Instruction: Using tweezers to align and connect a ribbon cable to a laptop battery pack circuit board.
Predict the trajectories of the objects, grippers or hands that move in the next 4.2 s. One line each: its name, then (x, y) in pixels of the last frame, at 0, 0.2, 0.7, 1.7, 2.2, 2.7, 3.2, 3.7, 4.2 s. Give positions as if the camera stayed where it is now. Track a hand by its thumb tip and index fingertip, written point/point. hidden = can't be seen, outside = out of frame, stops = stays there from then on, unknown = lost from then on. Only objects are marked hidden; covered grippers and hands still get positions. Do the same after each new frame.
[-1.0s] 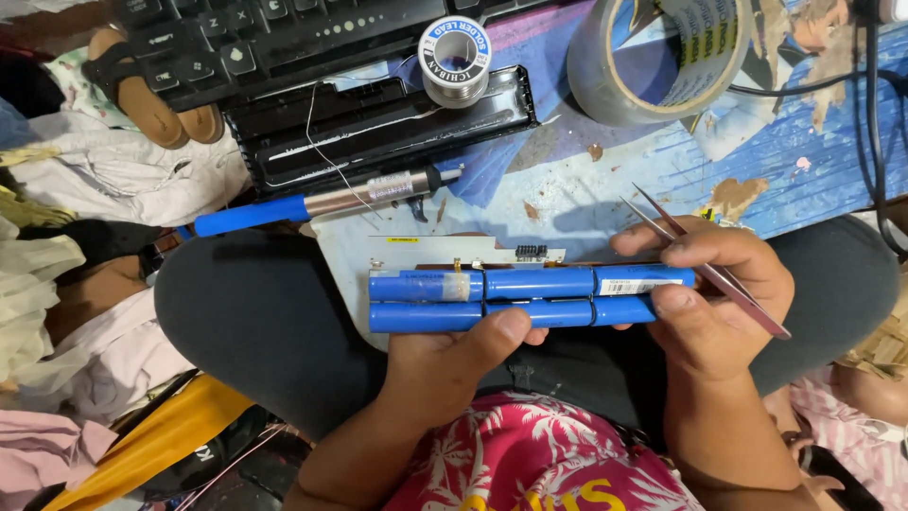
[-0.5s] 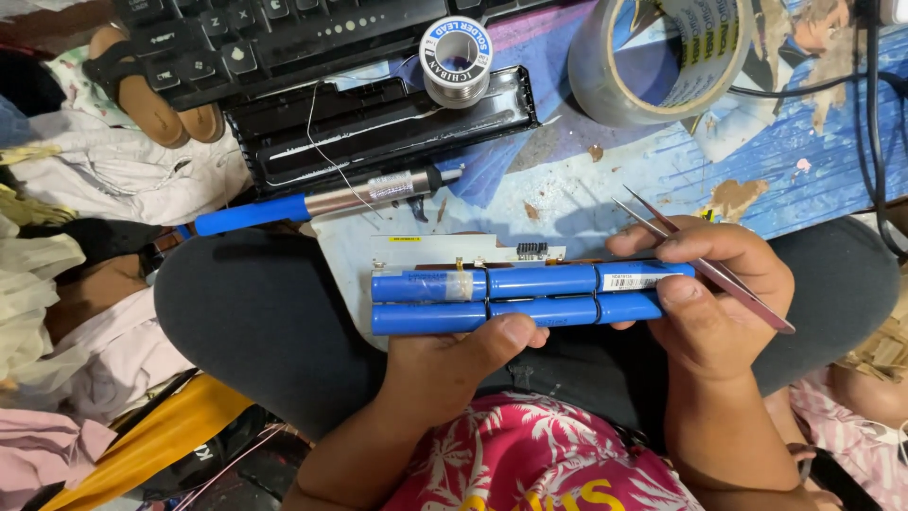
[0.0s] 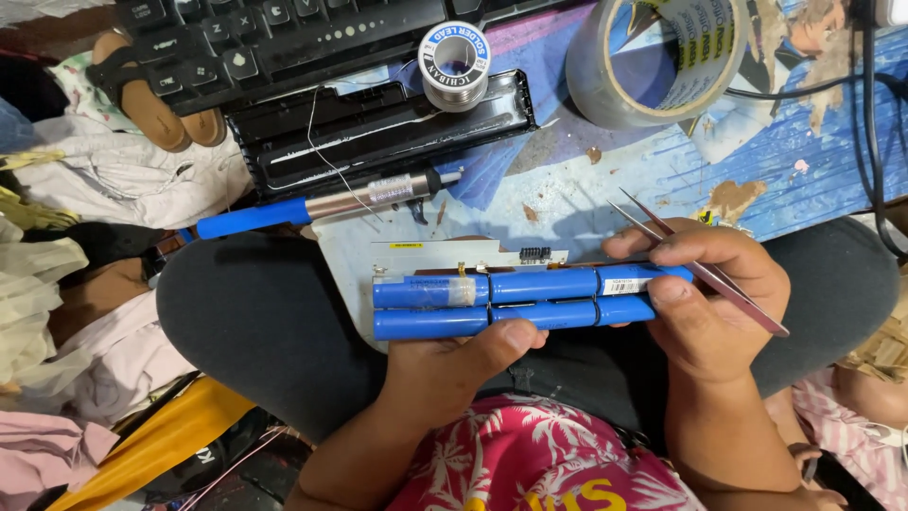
blue battery pack with circuit board: (531, 295) (531, 295) (530, 295) (508, 247) (503, 252) (506, 246) (504, 237) stops
pink metal tweezers: (702, 268) (702, 268) (701, 266) (660, 312) (631, 319) (667, 274) (656, 299) (604, 288) (598, 287)
left hand: (528, 327)/(531, 323) (529, 330)/(532, 323) (532, 329)/(531, 329) (475, 320)/(454, 208) (443, 297)/(384, 216) (424, 289)/(368, 225) (470, 283)/(460, 255) (501, 264)/(496, 246) (519, 262)/(505, 238)
right hand: (662, 281)/(663, 257) (663, 277)/(662, 257) (661, 275)/(660, 253) (619, 303)/(621, 318) (597, 328)/(586, 322) (591, 271)/(619, 265) (592, 297)/(605, 303) (552, 275)/(571, 274) (557, 276)/(556, 273)

